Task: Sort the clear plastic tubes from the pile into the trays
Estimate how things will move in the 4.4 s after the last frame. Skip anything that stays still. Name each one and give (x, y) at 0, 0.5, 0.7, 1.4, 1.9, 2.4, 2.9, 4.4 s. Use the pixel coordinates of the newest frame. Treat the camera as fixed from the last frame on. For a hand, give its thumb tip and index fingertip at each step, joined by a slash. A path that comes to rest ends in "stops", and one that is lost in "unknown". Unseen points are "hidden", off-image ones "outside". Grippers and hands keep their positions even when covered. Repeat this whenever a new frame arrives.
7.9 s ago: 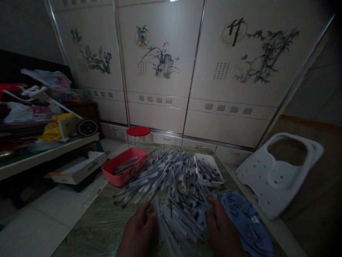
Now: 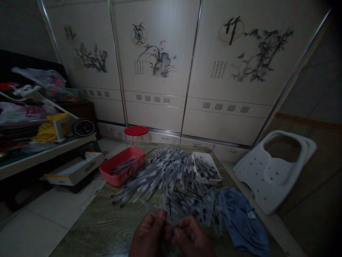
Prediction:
clear plastic pen tube: (159, 216) (155, 216) (157, 217) (170, 228) (169, 220) hidden hidden hidden
clear plastic pen tube: hidden hidden hidden hidden hidden hidden (201, 192) (181, 183)
left hand: (164, 211)/(165, 223) (161, 212)/(162, 222) (166, 217)/(166, 224) (180, 233)/(177, 219) (167, 215)/(166, 207) (159, 217)/(156, 210) (163, 223)/(164, 214) (162, 223)/(166, 214)
right hand: (178, 223)/(177, 234) (180, 230)/(183, 231) (184, 225)/(178, 233) (183, 239)/(177, 249) (192, 240)/(189, 249) (214, 217)/(210, 211) (202, 195)/(198, 191) (182, 178)/(184, 181)

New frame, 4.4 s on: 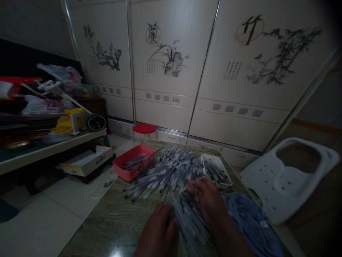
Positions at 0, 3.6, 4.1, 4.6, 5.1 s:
clear plastic pen tube: hidden hidden (219, 218) (246, 210) (258, 213)
left hand: (175, 220)/(178, 212) (199, 221)/(200, 221) (195, 231)/(197, 213) (196, 223)/(198, 215) (197, 220)/(199, 217)
right hand: (195, 178)/(196, 182) (218, 214)/(210, 216) (239, 210)/(229, 214) (268, 213)/(256, 214) (293, 219)/(285, 218)

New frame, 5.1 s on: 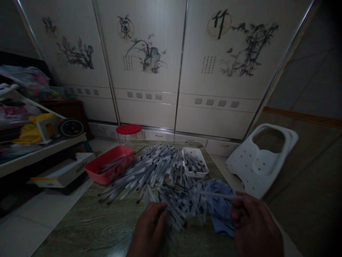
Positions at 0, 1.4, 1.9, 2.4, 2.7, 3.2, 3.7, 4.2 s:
clear plastic pen tube: (218, 196) (155, 214) (138, 205) hidden hidden hidden hidden hidden
left hand: (165, 213)/(169, 209) (154, 204)/(156, 211) (139, 198)/(140, 205) (167, 215)/(171, 218) (146, 200)/(148, 197) (154, 215)/(153, 202) (152, 217)/(153, 205) (138, 211)/(140, 202)

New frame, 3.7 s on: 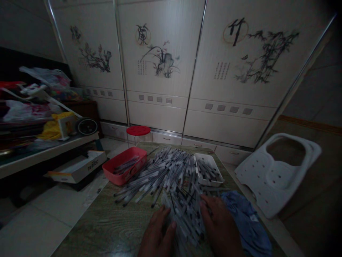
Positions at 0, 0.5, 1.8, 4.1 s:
left hand: (171, 224)/(170, 211) (156, 216)/(156, 206) (156, 223)/(161, 213) (177, 211)/(177, 211)
right hand: (205, 204)/(201, 199) (208, 206)/(205, 203) (175, 184)/(178, 189) unknown

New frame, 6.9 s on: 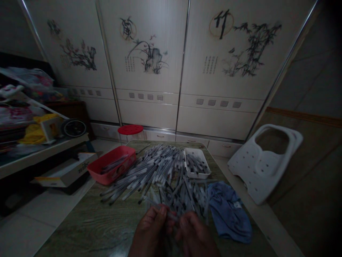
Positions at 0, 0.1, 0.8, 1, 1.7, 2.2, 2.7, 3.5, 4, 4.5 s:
clear plastic pen tube: (163, 212) (164, 213) (152, 205) (148, 204) (149, 203) (155, 208) (169, 214) (164, 214) (162, 210) (163, 210)
left hand: (167, 208)/(169, 214) (168, 208)/(169, 213) (159, 202)/(160, 207) (157, 201)/(157, 205) (155, 202)/(156, 203) (163, 203)/(164, 207) (166, 208)/(171, 204) (156, 205)/(158, 202) (153, 206)/(161, 202) (154, 206)/(157, 202)
right hand: (180, 217)/(176, 231) (182, 216)/(177, 234) (188, 222)/(192, 232) (204, 208)/(205, 214) (198, 223)/(200, 234) (208, 209)/(207, 219) (185, 221)/(180, 245) unknown

